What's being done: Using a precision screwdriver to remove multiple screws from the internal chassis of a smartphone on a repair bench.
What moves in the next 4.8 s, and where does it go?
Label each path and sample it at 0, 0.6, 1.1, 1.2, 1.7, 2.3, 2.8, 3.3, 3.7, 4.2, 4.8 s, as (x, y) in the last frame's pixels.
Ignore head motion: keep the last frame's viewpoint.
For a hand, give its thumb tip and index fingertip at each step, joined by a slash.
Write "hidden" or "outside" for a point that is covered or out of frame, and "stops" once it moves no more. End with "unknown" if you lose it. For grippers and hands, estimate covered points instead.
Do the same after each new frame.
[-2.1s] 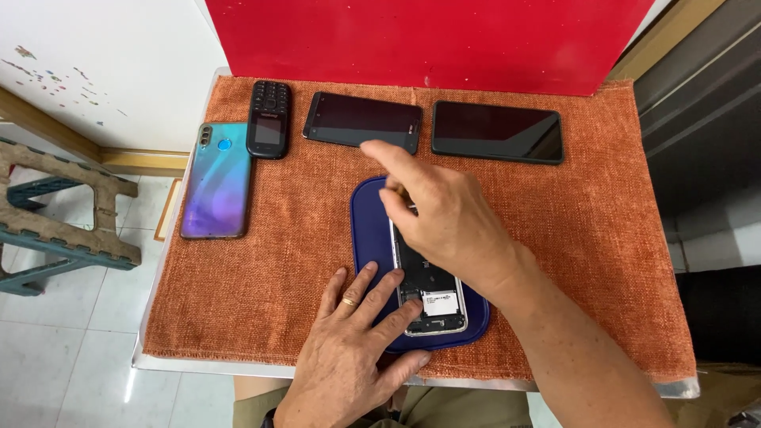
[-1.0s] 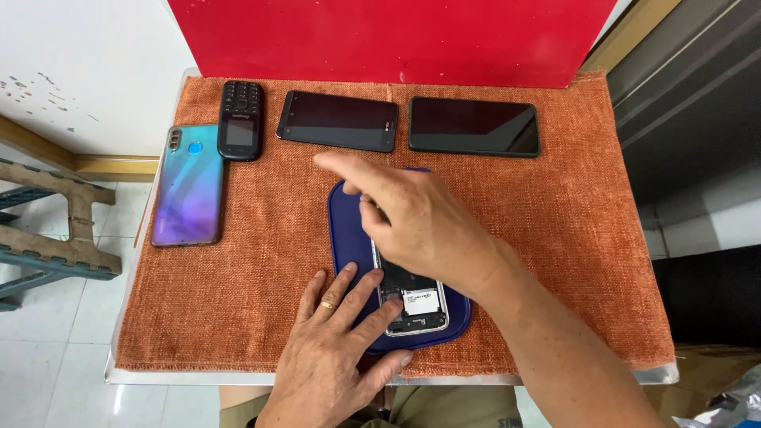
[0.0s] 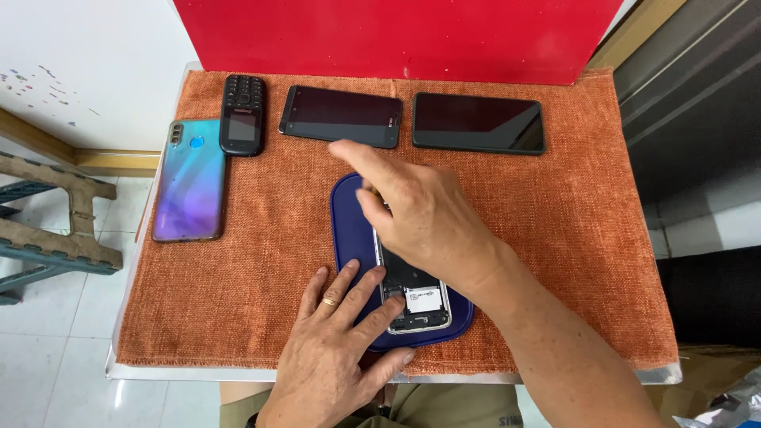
gold precision screwdriver: (369, 187) (377, 189) (389, 175) (384, 180) (374, 185) (377, 187) (380, 190) (382, 180) (377, 189) (392, 184) (389, 188)
right hand: (364, 186)/(333, 147) (371, 191)/(332, 147) (366, 182)/(352, 146) (378, 190)/(343, 143) (367, 195)/(331, 143) (375, 195)/(340, 138) (383, 197)/(344, 143) (354, 201)/(370, 180) (374, 193)/(348, 175) (372, 182)/(388, 190) (369, 186)/(380, 191)

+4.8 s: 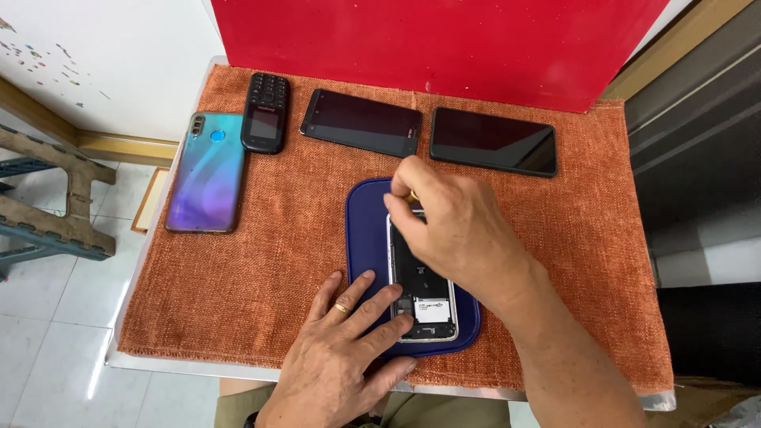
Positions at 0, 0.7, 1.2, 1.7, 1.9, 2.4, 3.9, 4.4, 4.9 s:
gold precision screwdriver: (413, 197) (412, 207) (413, 200) (411, 198) (407, 202) hidden (407, 188) (399, 191) hidden
right hand: (392, 194)/(404, 199) (391, 203)/(407, 205) (404, 189)/(375, 162) (387, 191)/(378, 159) (396, 203)/(362, 163) (399, 188)/(380, 151) (385, 189)/(372, 153) (395, 184)/(371, 154) (390, 190)/(365, 154)

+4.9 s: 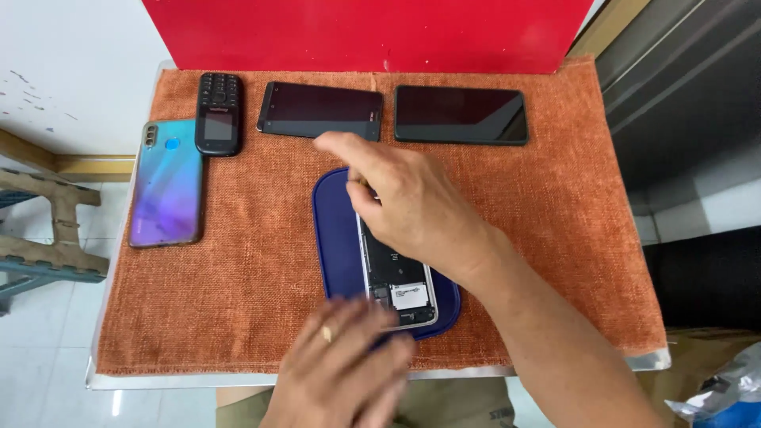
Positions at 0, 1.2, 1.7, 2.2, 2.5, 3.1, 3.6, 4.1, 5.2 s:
left hand: (403, 369)/(405, 335) (401, 350)/(390, 323) (398, 347)/(389, 322) stops
right hand: (354, 181)/(320, 146) (357, 186)/(319, 150) (346, 188)/(317, 149) (346, 188)/(319, 149) (343, 189)/(313, 151) (351, 184)/(315, 151) (363, 193)/(324, 137) (337, 196)/(307, 163) (351, 195)/(304, 155)

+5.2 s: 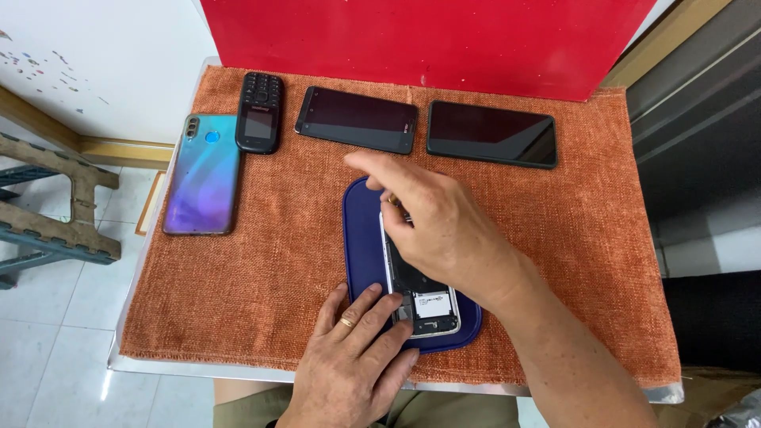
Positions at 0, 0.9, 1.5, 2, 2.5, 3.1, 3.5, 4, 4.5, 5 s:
gold precision screwdriver: (392, 199) (390, 174) (421, 191) (414, 193) (409, 198) (403, 204) (403, 202) (404, 200) (393, 204) hidden
left hand: (416, 351)/(411, 326) (422, 358)/(415, 314) (422, 352)/(417, 322) (421, 353)/(412, 329) (426, 358)/(413, 341) (427, 358)/(421, 331) (437, 372)/(423, 324) (441, 378)/(418, 327) (425, 356)/(418, 329) (424, 355)/(418, 328)
right hand: (388, 200)/(348, 157) (372, 176)/(365, 148) (409, 187)/(380, 166) (400, 193)/(371, 154) (386, 197)/(362, 162) (383, 199)/(366, 169) (383, 202)/(362, 171) (384, 198)/(364, 171) (387, 206)/(356, 175) (383, 201)/(355, 180)

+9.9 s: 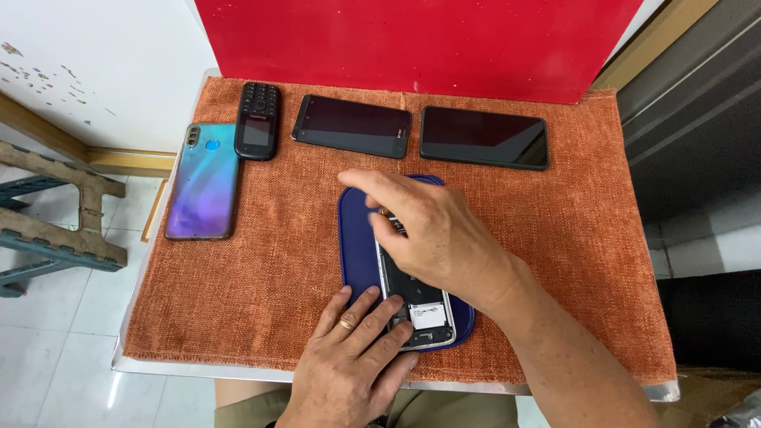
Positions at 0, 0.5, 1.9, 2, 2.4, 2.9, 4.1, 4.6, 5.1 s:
gold precision screwdriver: (385, 212) (387, 210) (394, 198) (392, 198) (387, 205) (394, 201) (398, 200) (399, 193) (404, 177)
left hand: (418, 354)/(411, 328) (417, 355)/(411, 327) (417, 354)/(411, 328) (418, 354)/(411, 327) (418, 353)/(411, 328) (419, 352)/(410, 327) (418, 353)/(410, 326) (416, 359)/(408, 331) (362, 220)/(358, 187)
right hand: (375, 211)/(342, 175) (384, 209)/(345, 176) (368, 204)/(358, 165) (377, 198)/(352, 164) (371, 209)/(348, 169) (386, 209)/(352, 163) (385, 202)/(358, 157) (390, 193)/(367, 147) (393, 176)/(380, 129)

